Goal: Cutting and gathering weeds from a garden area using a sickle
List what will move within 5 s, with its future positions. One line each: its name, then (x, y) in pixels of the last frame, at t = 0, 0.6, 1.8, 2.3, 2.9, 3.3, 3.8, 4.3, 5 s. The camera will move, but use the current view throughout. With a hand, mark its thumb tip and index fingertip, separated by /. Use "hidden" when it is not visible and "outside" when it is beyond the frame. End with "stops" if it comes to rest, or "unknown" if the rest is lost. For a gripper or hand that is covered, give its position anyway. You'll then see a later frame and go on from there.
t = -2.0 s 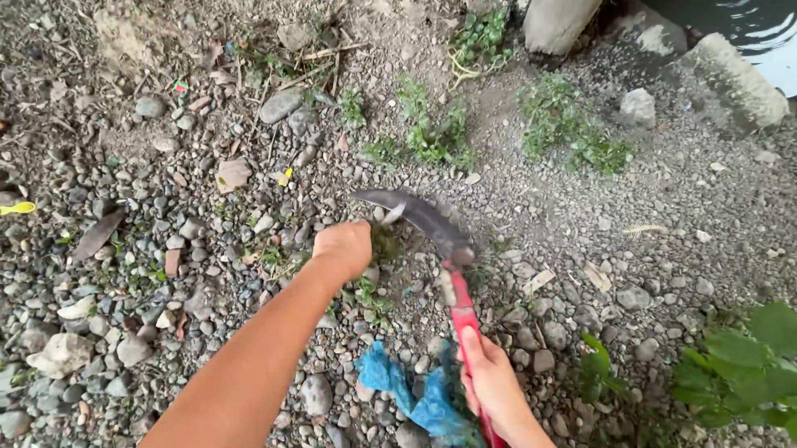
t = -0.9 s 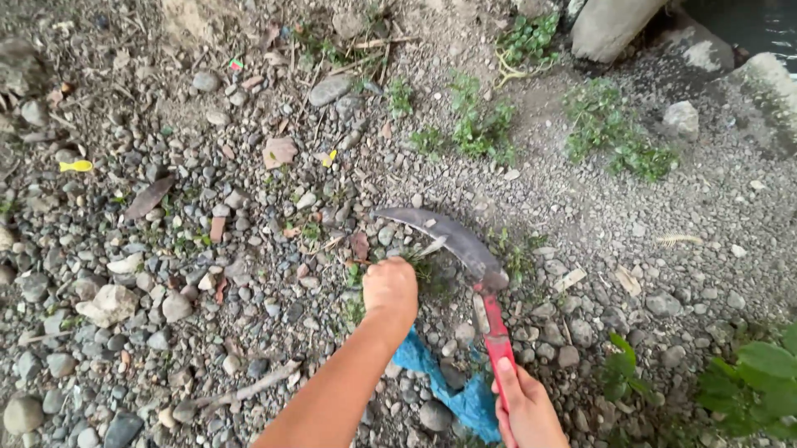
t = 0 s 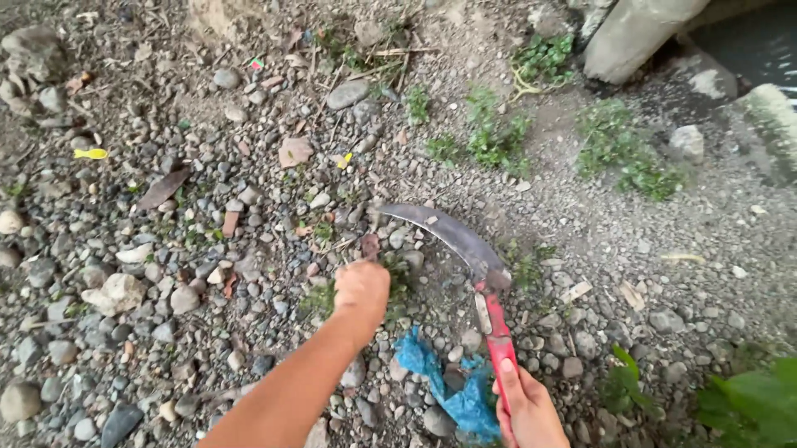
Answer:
red-handled sickle: (488, 289) (608, 217) (551, 210) (557, 213) (728, 239) (676, 222) (656, 234) (629, 306) (697, 274)
bunch of green weeds: (371, 281) (542, 208) (481, 172) (486, 180) (663, 231) (598, 170) (628, 206) (641, 257) (625, 198)
left hand: (362, 288)/(364, 281) (533, 187)/(544, 176) (464, 184)/(463, 188) (484, 200)/(471, 178) (640, 224)/(652, 218) (609, 164)/(624, 151) (605, 213)/(606, 209) (628, 259)/(620, 252) (623, 207)/(638, 186)
right hand: (506, 359)/(495, 393) (608, 271)/(585, 294) (552, 266)/(537, 292) (556, 269)/(540, 299) (703, 287)/(671, 302) (662, 270)/(634, 286) (642, 281)/(613, 299) (625, 336)/(599, 360) (678, 321)/(647, 339)

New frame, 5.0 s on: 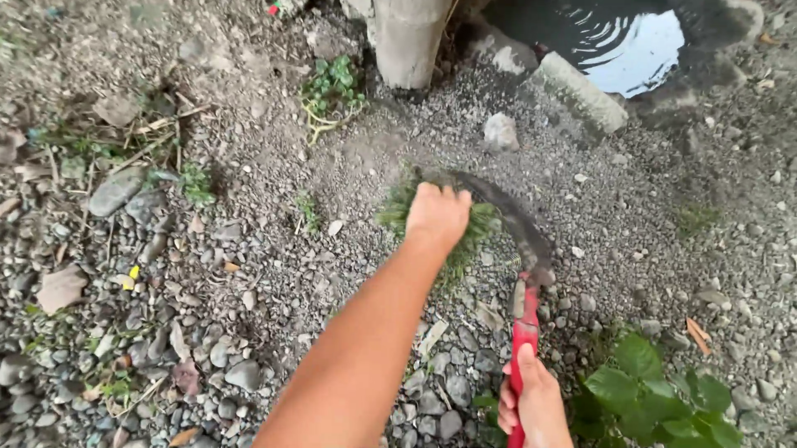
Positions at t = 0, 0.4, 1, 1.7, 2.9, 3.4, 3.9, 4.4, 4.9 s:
red-handled sickle: (530, 286) (512, 285) (414, 252) (281, 160) (270, 209) (215, 192) (246, 192) (204, 177) (199, 174)
bunch of green weeds: (446, 224) (476, 223) (265, 246) (142, 188) (162, 188) (157, 181) (83, 205) (137, 177) (61, 227)
left hand: (445, 234)/(455, 206) (456, 224)/(461, 219) (265, 263)/(249, 252) (130, 215)/(138, 208) (154, 170)/(161, 162) (143, 178)/(148, 174) (30, 223)/(63, 196) (118, 169)/(119, 141) (35, 245)/(50, 237)
right hand: (525, 346)/(506, 375) (509, 350)/(489, 376) (428, 324)/(415, 355) (308, 206)/(315, 243) (269, 275)/(255, 309) (223, 246)/(218, 280) (245, 258)/(234, 290) (210, 234)/(204, 266) (206, 235)/(201, 267)

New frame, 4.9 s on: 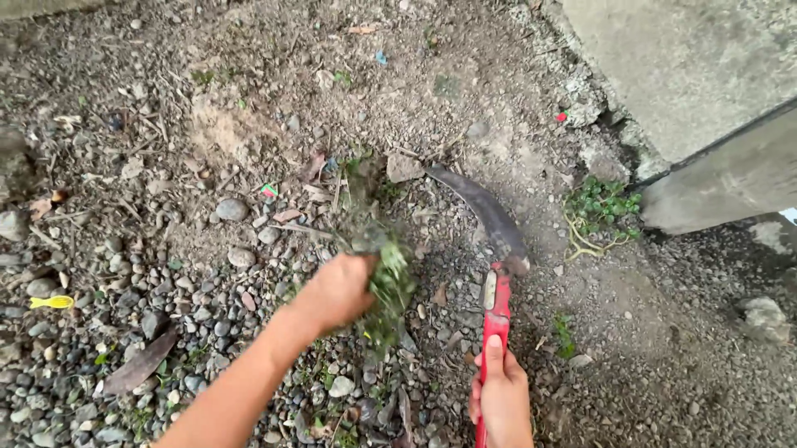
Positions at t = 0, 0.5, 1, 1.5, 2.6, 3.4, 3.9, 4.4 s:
red-handled sickle: (503, 274) (481, 264) (515, 280) (533, 289) (517, 270) (737, 372) (641, 323) (413, 286)
bunch of green weeds: (382, 284) (387, 218) (386, 232) (401, 216) (418, 265) (579, 264) (490, 249) (296, 283)
left hand: (359, 293)/(371, 289) (380, 211)/(375, 197) (373, 237)/(370, 242) (397, 190)/(384, 207) (392, 253)/(404, 253) (578, 254)/(585, 237) (477, 257)/(482, 248) (316, 320)/(288, 289)
right hand: (497, 339)/(476, 364) (480, 323)/(463, 350) (507, 345)/(485, 369) (520, 354)/(494, 378) (511, 336)/(489, 361) (694, 430)/(655, 440) (608, 393)/(577, 407) (435, 391)/(422, 436)

